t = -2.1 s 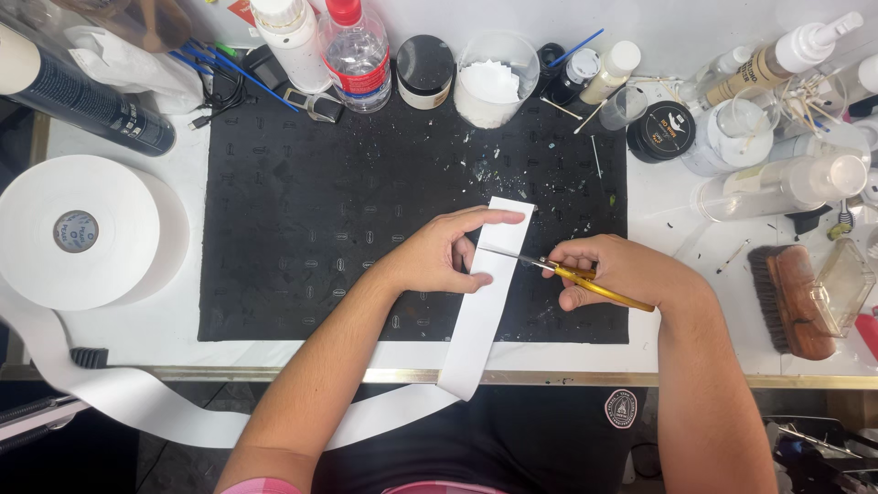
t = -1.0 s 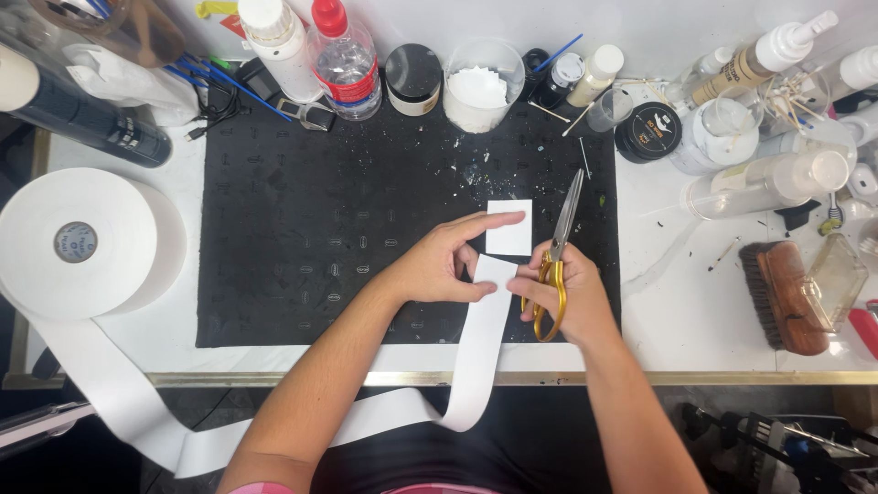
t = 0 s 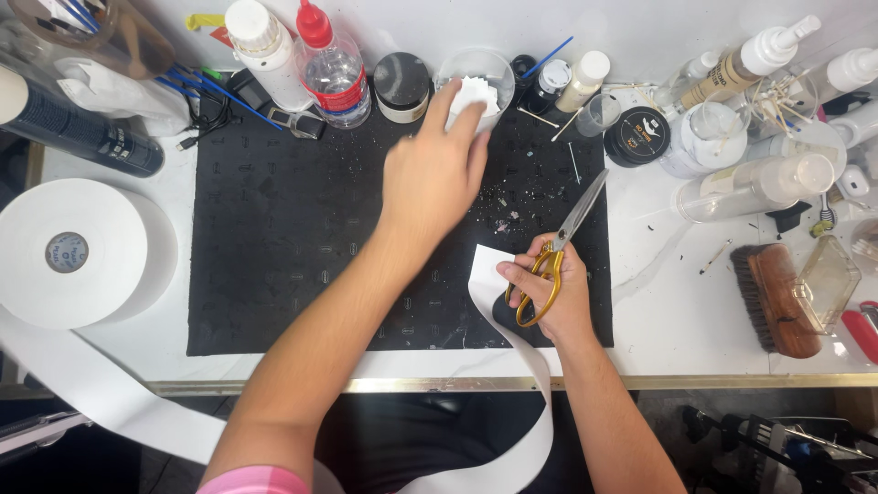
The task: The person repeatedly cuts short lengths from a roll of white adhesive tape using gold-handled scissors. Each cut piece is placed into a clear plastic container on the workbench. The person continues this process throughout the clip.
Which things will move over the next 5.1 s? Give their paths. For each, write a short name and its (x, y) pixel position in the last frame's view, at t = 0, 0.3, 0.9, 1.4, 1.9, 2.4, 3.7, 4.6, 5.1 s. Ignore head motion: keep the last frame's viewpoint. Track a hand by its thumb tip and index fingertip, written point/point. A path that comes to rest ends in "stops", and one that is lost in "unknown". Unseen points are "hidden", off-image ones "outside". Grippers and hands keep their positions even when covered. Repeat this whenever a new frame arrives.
gold-handled scissors: (558, 246) (550, 241) (567, 297) (535, 282) (551, 281) (556, 251) (549, 256) (533, 264) (543, 272)
long white tape strip: (487, 281) (483, 267) (461, 297) (461, 289) (457, 291) (482, 299) (456, 290) (453, 292) (449, 295)
cut white tape piece: hidden hidden hidden hidden (470, 229) (469, 153) hidden hidden hidden
left hand: (481, 141)/(472, 110) (492, 280)/(466, 245) (455, 292)/(484, 235) (457, 301)/(492, 240) (456, 294)/(487, 228) (481, 185)/(482, 139) (465, 257)/(476, 230) (468, 273)/(481, 217) (465, 270)/(475, 207)
right hand: (503, 264)/(528, 252) (501, 252)/(528, 240) (567, 348)/(560, 310) (528, 324)/(520, 291) (548, 319)/(551, 295) (501, 272)/(533, 257) (527, 280)/(542, 254) (523, 305)/(527, 278) (537, 314)/(546, 282)

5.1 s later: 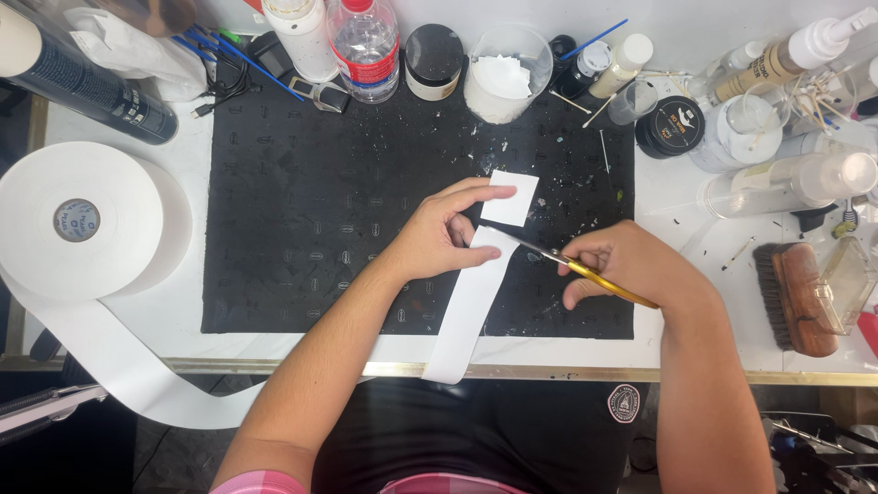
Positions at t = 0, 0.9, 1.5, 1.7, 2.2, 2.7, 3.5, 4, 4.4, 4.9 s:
gold-handled scissors: (571, 265) (571, 236) (581, 226) (584, 216) (569, 284) (550, 259) (564, 227) (576, 229) (584, 222) (590, 219)
long white tape strip: (477, 284) (495, 279) (503, 270) (485, 270) (472, 269) (470, 271) (481, 274) (498, 269) (523, 277) (483, 268)
cut white tape piece: (509, 198) (513, 79) hidden hidden hidden hidden hidden hidden hidden hidden
cut white tape piece: hidden hidden hidden hidden hidden hidden (522, 197) (517, 72) hidden hidden
left hand: (495, 258)/(510, 194) (518, 81)/(492, 97) (515, 267)/(503, 231) (498, 265)/(520, 220) (489, 257)/(512, 194) (490, 255)/(512, 187) (503, 263)/(521, 179) (561, 66)/(511, 62) (556, 181)/(515, 153) (501, 231)/(501, 222)
right hand: (562, 307)/(572, 275) (524, 246)/(543, 234) (535, 233)/(555, 222) (551, 231)/(561, 212) (567, 333)/(557, 284) (542, 302)/(534, 265) (515, 245)/(542, 231) (524, 243)/(552, 232) (531, 236)/(560, 225) (559, 226)/(576, 215)

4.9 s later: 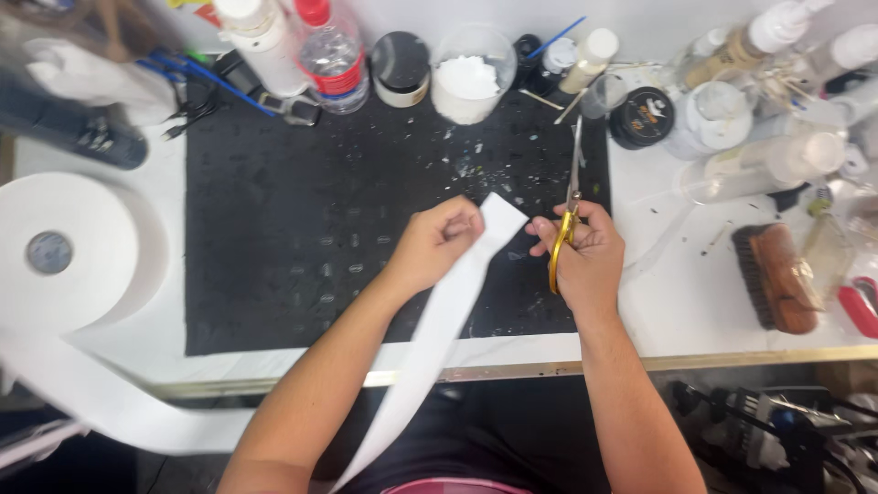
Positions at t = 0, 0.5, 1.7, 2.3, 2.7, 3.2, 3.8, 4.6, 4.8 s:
gold-handled scissors: (568, 214) (561, 268) (541, 223) (549, 224) (553, 211) (569, 264) (537, 264) (529, 254) (529, 253)
long white tape strip: (468, 272) (454, 260) (463, 274) (481, 270) (485, 254) (445, 262) (448, 273) stops
cut white tape piece: hidden hidden (497, 194) (471, 68) hidden hidden hidden hidden hidden
left hand: (481, 233)/(481, 225) (473, 248)/(484, 195) (486, 254)/(498, 188) (496, 67)/(461, 88) (501, 259)/(473, 225) (463, 235)/(482, 210) (466, 257)/(483, 204) (465, 259)/(484, 196) (466, 259)/(484, 195)
right hand: (538, 224)/(554, 211) (558, 304)/(540, 274) (497, 244)/(515, 230) (500, 241)/(519, 229) (506, 222)/(528, 212) (561, 289)/(548, 268) (525, 298)/(519, 272) (521, 289)/(520, 265) (519, 288)/(520, 263)

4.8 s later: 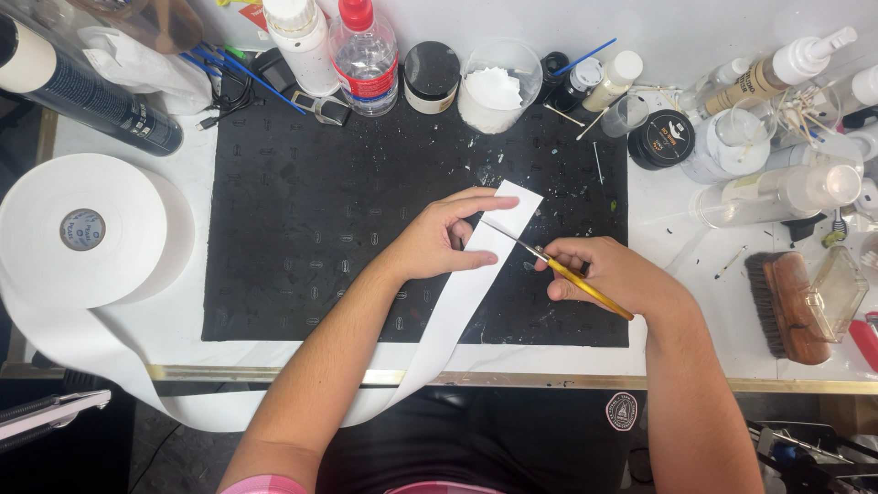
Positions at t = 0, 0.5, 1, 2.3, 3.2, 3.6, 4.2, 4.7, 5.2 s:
gold-handled scissors: (553, 263) (565, 254) (563, 230) (574, 279) (553, 273) (567, 241) (573, 245) (560, 238) (553, 227)
long white tape strip: (471, 277) (473, 276) (492, 275) (463, 279) (463, 280) (480, 275) (487, 273) (474, 274) (446, 257)
cut white tape piece: hidden (511, 196) (506, 89) hidden hidden hidden hidden hidden hidden
left hand: (490, 265)/(514, 202) (493, 266)/(511, 190) (500, 111)/(499, 79) (486, 265)/(514, 198) (487, 262)/(506, 181) (500, 251)/(515, 174) (530, 81)/(496, 89) (471, 292)/(462, 275) (454, 234)/(450, 227)
right hand: (541, 298)/(543, 273) (543, 278)/(547, 266) (513, 245)/(541, 237) (560, 308)/(565, 287) (540, 302)/(549, 290) (513, 248)/(538, 243) (513, 253)/(538, 245) (507, 247)/(538, 228) (532, 236)/(527, 221)

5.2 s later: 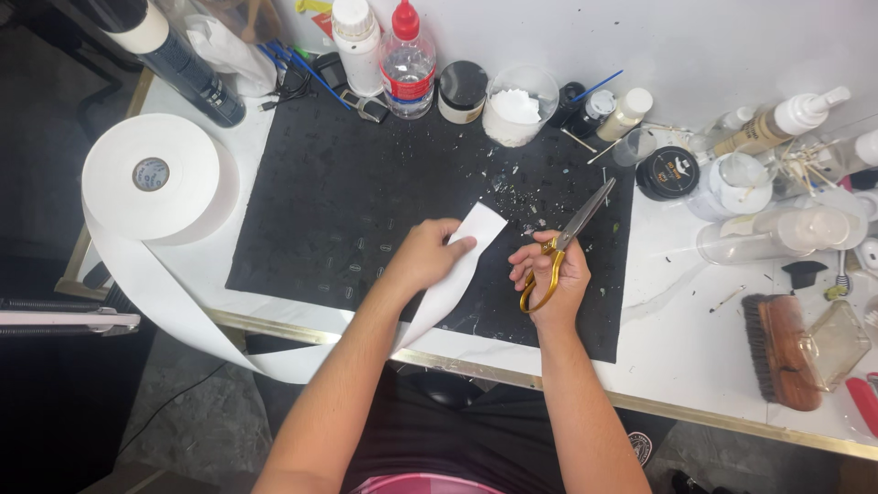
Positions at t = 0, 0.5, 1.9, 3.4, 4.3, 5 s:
gold-handled scissors: (560, 244) (547, 254) (536, 259) (555, 237) (568, 278) (524, 267)
long white tape strip: (460, 263) (464, 253) (459, 261) (485, 261) (460, 250) (454, 255)
left hand: (470, 242)/(468, 237) (483, 227)/(488, 210) (481, 252)/(500, 197) (560, 121)/(510, 129) (483, 235)/(482, 226) (477, 255)/(504, 204)
right hand: (539, 249)/(538, 238) (534, 272)/(534, 248) (527, 286)/(529, 270) (509, 247)/(531, 235) (561, 312)/(553, 287) (516, 300)/(517, 279)

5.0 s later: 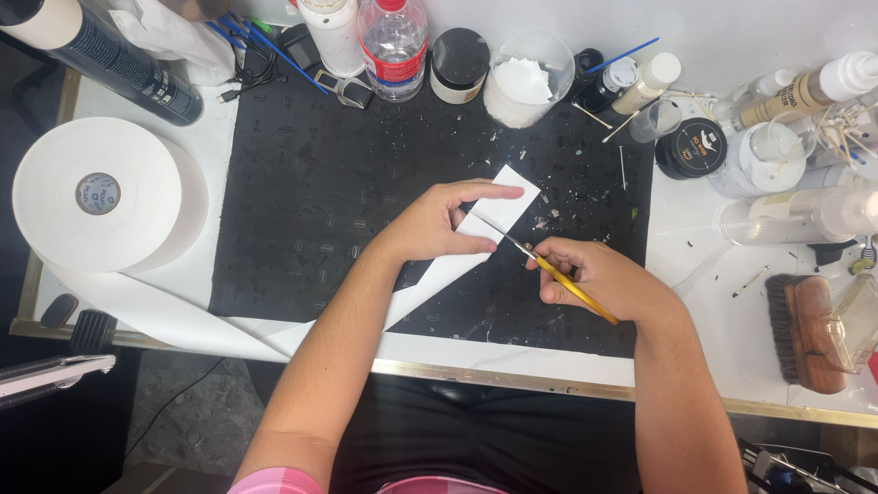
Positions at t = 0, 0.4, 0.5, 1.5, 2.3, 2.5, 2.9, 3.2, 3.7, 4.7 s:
gold-handled scissors: (540, 262) (540, 261) (546, 269) (593, 239) (601, 242) (601, 236) (558, 286) (540, 286) (526, 272) (529, 269)
long white tape strip: (464, 254) (462, 255) (463, 255) (495, 258) (465, 279) (482, 252) (455, 221) (459, 225) (451, 246) (459, 247)
left hand: (489, 252)/(519, 193) (489, 251)/(519, 190) (488, 250)/(519, 185) (576, 101)/(526, 99) (485, 259)/(488, 272) (482, 251)/(488, 244) (472, 221)/(503, 188) (469, 225)/(512, 191) (472, 239)/(518, 185) (476, 237)/(520, 179)
right hand: (534, 300)/(531, 273) (529, 292)/(540, 284) (531, 298)/(541, 286) (536, 244)/(564, 233) (539, 248)/(568, 233) (555, 232)/(569, 215) (543, 305)/(544, 282) (524, 306)/(524, 295) (507, 299)/(515, 282) (504, 287)/(518, 287)

